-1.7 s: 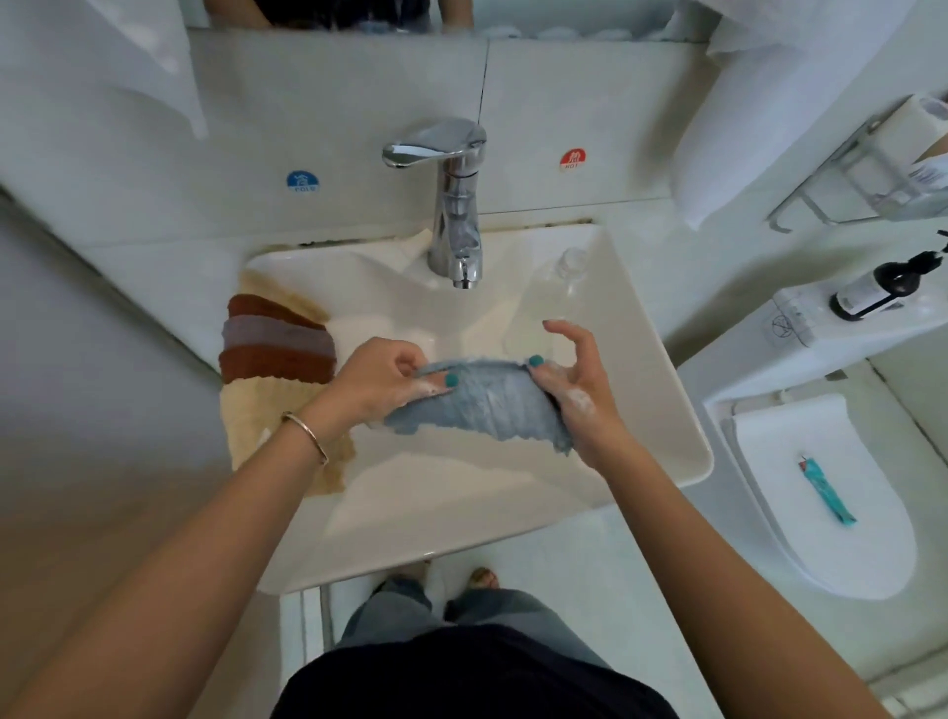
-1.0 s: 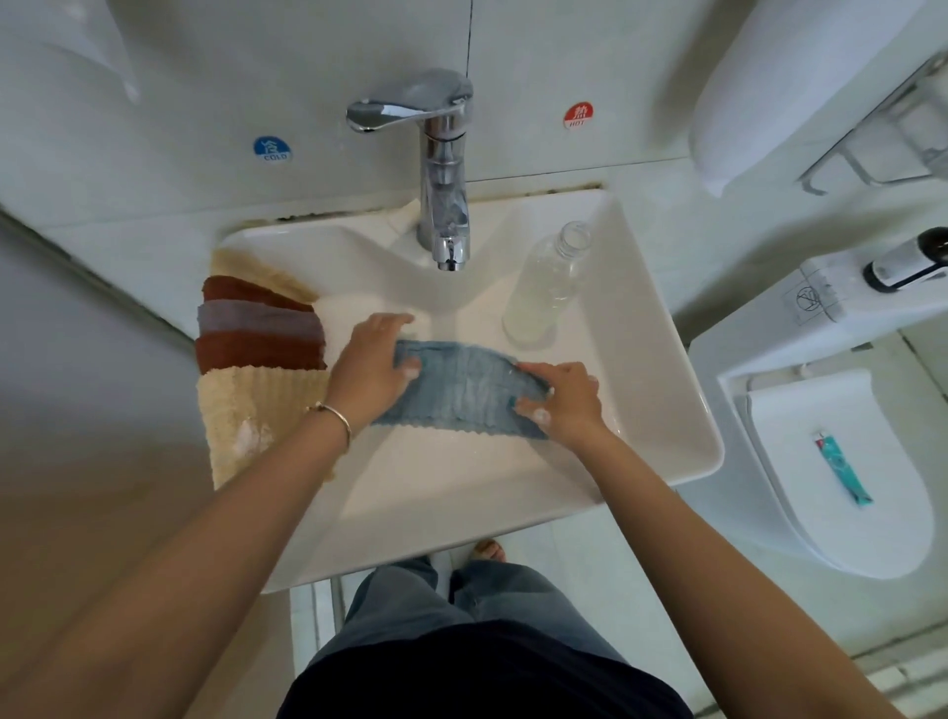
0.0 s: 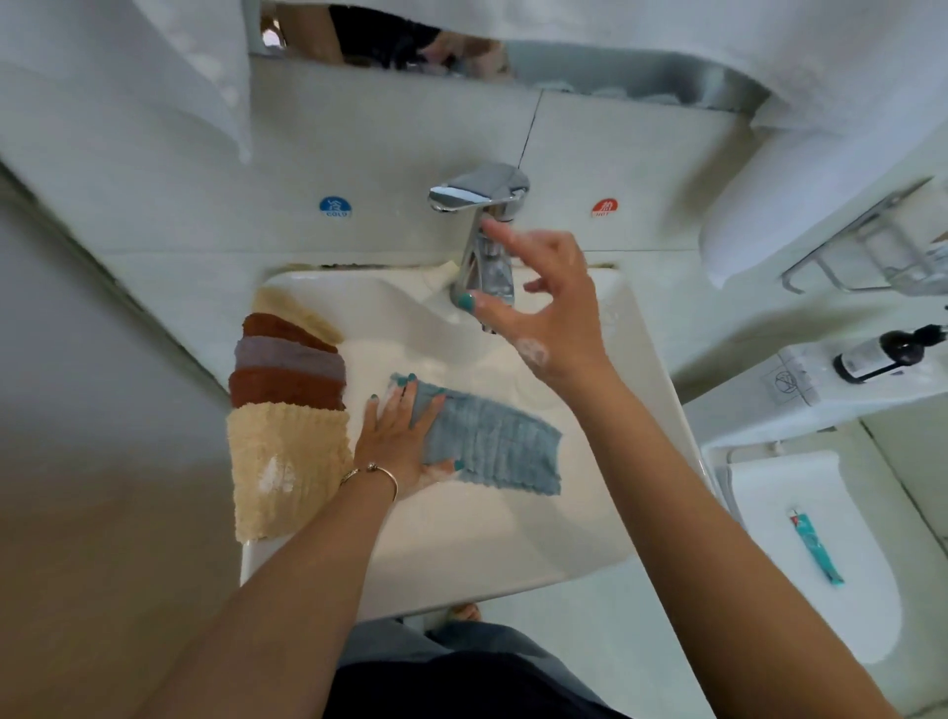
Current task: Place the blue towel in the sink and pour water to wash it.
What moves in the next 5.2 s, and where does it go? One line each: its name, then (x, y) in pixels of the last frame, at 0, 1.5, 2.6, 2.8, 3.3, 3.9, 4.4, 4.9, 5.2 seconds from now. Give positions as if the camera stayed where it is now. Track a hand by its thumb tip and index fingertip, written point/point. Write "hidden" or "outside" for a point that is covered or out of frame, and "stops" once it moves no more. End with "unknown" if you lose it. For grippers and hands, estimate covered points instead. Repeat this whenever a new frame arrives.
small blue towel: (481, 440) (481, 438) (479, 441) (473, 441) (447, 448) (441, 449) (453, 454) (471, 427) (452, 370)
left hand: (458, 458)/(439, 387) (457, 458)/(438, 388) (457, 462)/(433, 393) (457, 470)/(426, 399) (455, 476)/(424, 404) (444, 480)/(409, 408) (446, 480)/(405, 429) (473, 388)/(451, 388) (469, 357)/(474, 363)
right hand: (461, 298)/(486, 218) (435, 217)/(435, 183) (473, 277)/(490, 181) (502, 398)/(521, 332) (447, 408)/(453, 423) (466, 446)/(476, 409) (476, 444)/(490, 448) (479, 395)/(483, 390) (480, 350)/(480, 369)

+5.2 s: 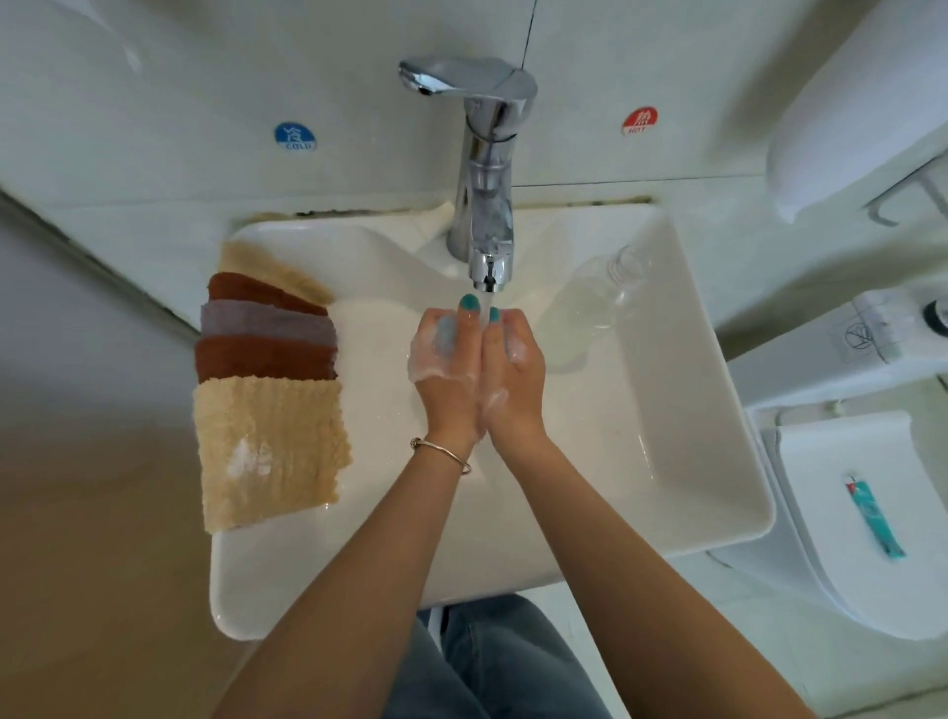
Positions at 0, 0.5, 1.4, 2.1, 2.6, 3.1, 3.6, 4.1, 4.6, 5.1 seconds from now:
small blue towel: (447, 335) (473, 329) (476, 376) (450, 321) (464, 376) (450, 373) (459, 316) (474, 328) (492, 368) (487, 384)
left hand: (468, 319)/(472, 327) (494, 289)/(491, 338) (450, 342)/(453, 358) (429, 300)/(445, 328) (446, 293)/(460, 335) (426, 317)/(430, 329) (443, 298)/(465, 319) (490, 296)/(498, 334) (469, 329)/(472, 347) (485, 317)/(474, 336)
right hand: (480, 311)/(479, 334) (503, 301)/(505, 340) (500, 329)/(498, 346) (452, 313)/(454, 353) (464, 306)/(463, 350) (472, 333)/(482, 352) (463, 309)/(474, 344) (513, 316)/(503, 355) (520, 319)/(522, 351) (507, 332)/(513, 365)

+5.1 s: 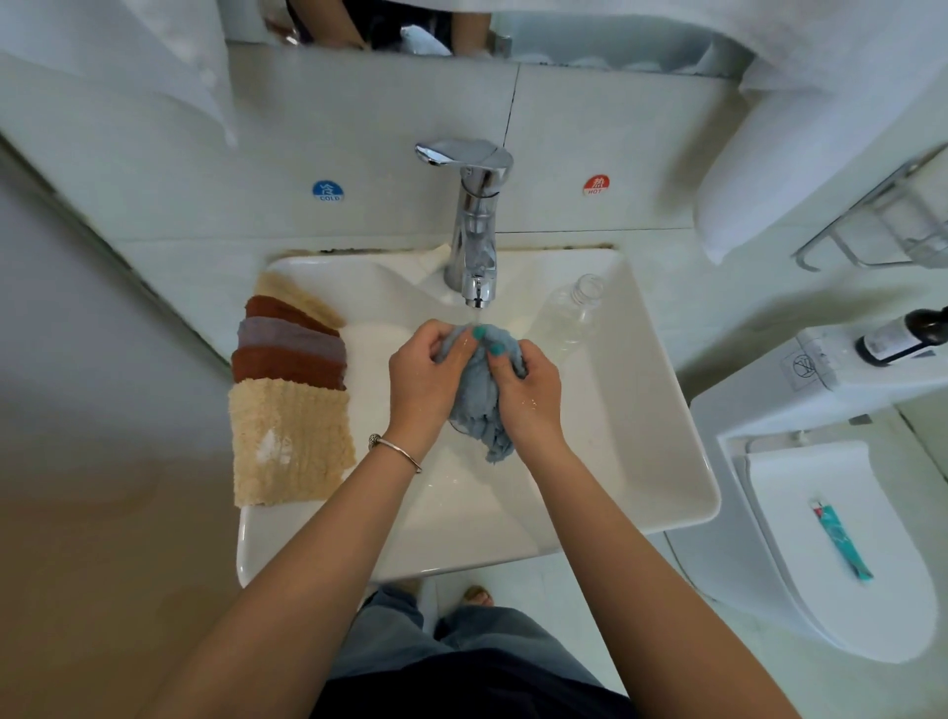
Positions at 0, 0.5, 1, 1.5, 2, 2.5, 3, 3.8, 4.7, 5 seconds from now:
small blue towel: (476, 385) (502, 383) (446, 367) (448, 338) (476, 424) (460, 370) (462, 351) (475, 381) (463, 373) (460, 365)
left hand: (474, 331)/(466, 346) (510, 334)/(460, 355) (416, 322)/(429, 331) (467, 315)/(468, 338) (466, 310)/(469, 351) (442, 332)/(437, 344) (489, 349)/(476, 338) (460, 380)/(458, 351) (446, 335)/(448, 334) (450, 330)/(451, 326)
right hand: (492, 344)/(497, 369) (530, 337)/(524, 355) (456, 339)/(461, 327) (477, 317)/(466, 336) (484, 328)/(481, 357) (477, 338)/(477, 347) (526, 346)/(462, 348) (485, 330)/(483, 332) (490, 331)/(484, 339) (457, 334)/(464, 331)

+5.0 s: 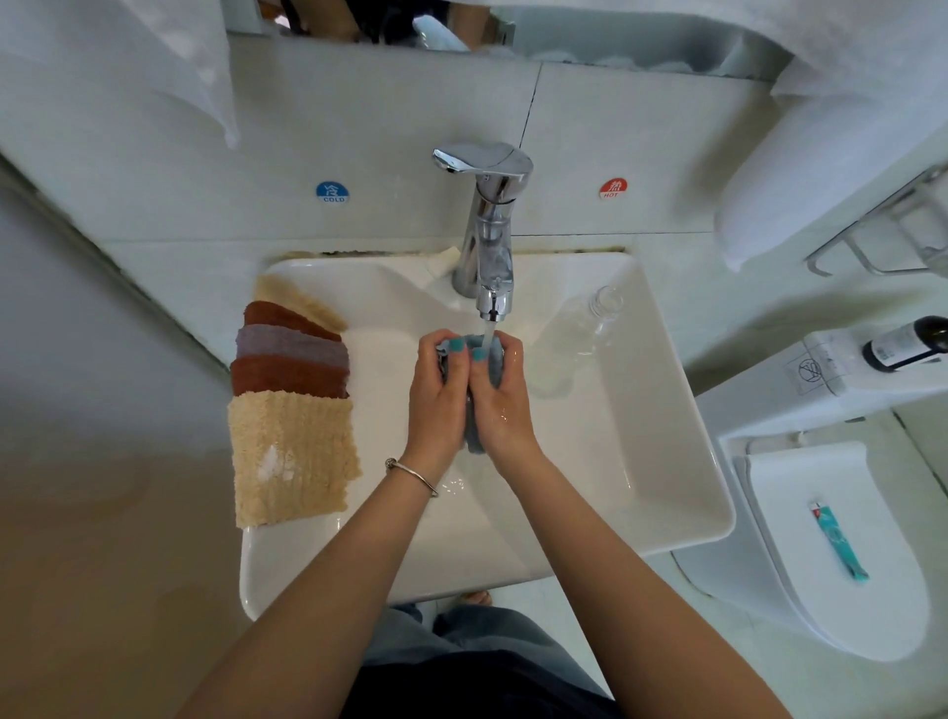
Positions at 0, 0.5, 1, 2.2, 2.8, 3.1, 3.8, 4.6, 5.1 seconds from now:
small blue towel: (471, 378) (489, 419) (487, 389) (468, 395) (495, 399) (475, 388) (459, 352) (472, 398) (469, 387)
left hand: (461, 341)/(463, 338) (488, 313)/(494, 352) (471, 348)/(477, 368) (462, 375)/(441, 346) (487, 380)/(474, 352) (469, 370)/(458, 349) (472, 331)/(472, 367) (462, 362)/(445, 343) (455, 374)/(448, 348)
right hand: (469, 346)/(475, 341) (502, 323)/(493, 359) (508, 351)/(510, 361) (488, 360)/(479, 358) (517, 366)/(506, 368) (490, 350)/(486, 346) (481, 333)/(480, 360) (485, 362)/(495, 358) (487, 366)/(487, 359)

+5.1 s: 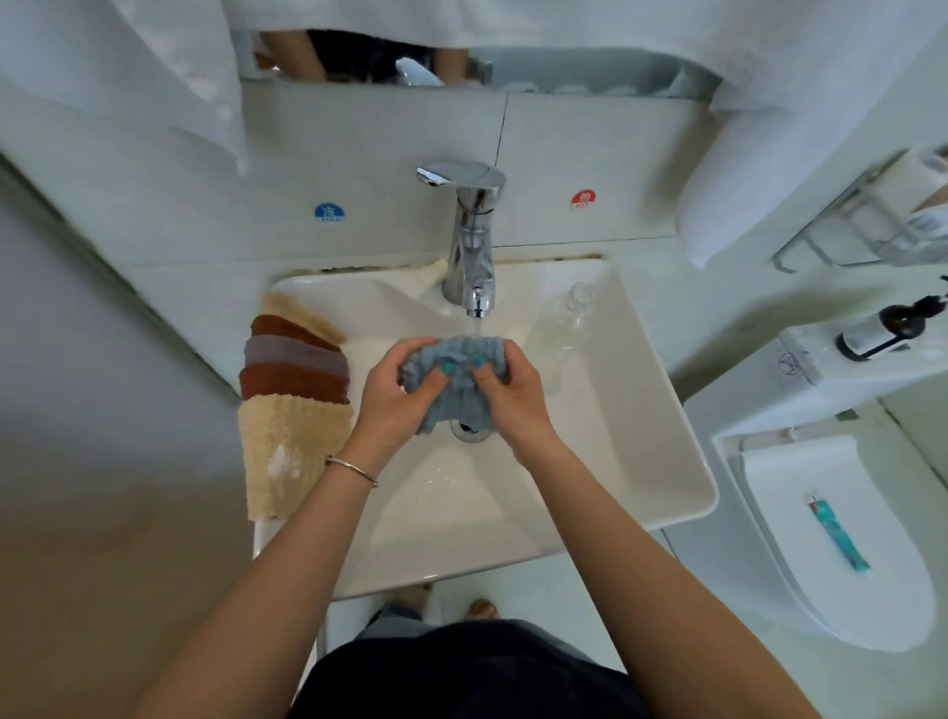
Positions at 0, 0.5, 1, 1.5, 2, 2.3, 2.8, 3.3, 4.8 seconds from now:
small blue towel: (459, 383) (458, 383) (472, 380) (486, 379) (462, 343) (450, 346) (463, 382) (465, 374) (484, 386)
left hand: (446, 371)/(438, 347) (440, 374)/(433, 349) (452, 367)/(450, 341) (469, 357)/(464, 335) (455, 335)/(449, 339) (468, 321)/(468, 352) (454, 337)/(453, 345) (452, 361)/(445, 344) (473, 359)/(458, 333)
right hand: (475, 363)/(475, 356) (473, 362)/(471, 355) (490, 361)/(488, 353) (506, 354)/(507, 346) (465, 334)/(465, 346) (479, 322)/(465, 359) (467, 331)/(470, 345) (470, 356)/(469, 359) (507, 363)/(511, 348)

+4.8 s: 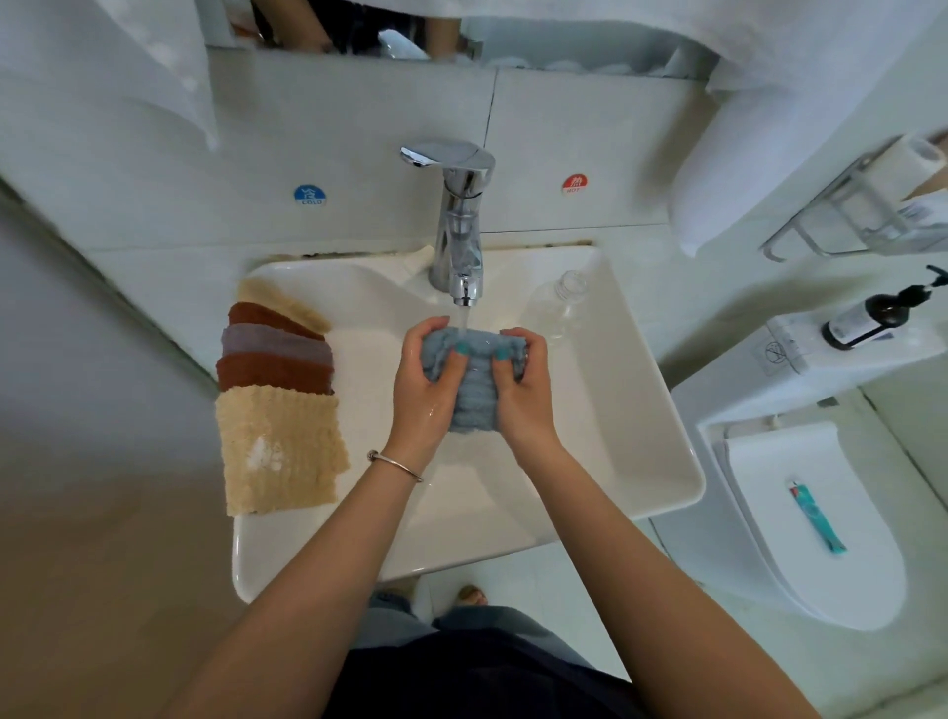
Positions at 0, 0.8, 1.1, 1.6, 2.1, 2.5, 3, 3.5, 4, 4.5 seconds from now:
small blue towel: (474, 377) (462, 363) (439, 359) (454, 338) (462, 365) (482, 388) (481, 378) (489, 376) (475, 379) (486, 382)
left hand: (463, 349)/(447, 322) (441, 329)/(439, 308) (429, 337)/(411, 312) (446, 316)/(440, 333) (444, 311)/(452, 344) (468, 342)/(465, 339) (468, 343)/(453, 330) (479, 339)/(465, 329) (461, 351)/(454, 333) (472, 360)/(460, 340)
right hand: (498, 353)/(502, 337) (486, 346)/(496, 332) (442, 337)/(463, 326) (458, 318)/(459, 338) (461, 319)/(469, 342) (496, 360)/(493, 373) (496, 348)/(498, 355) (506, 355)/(510, 352) (495, 355)/(494, 353) (507, 357)/(503, 355)

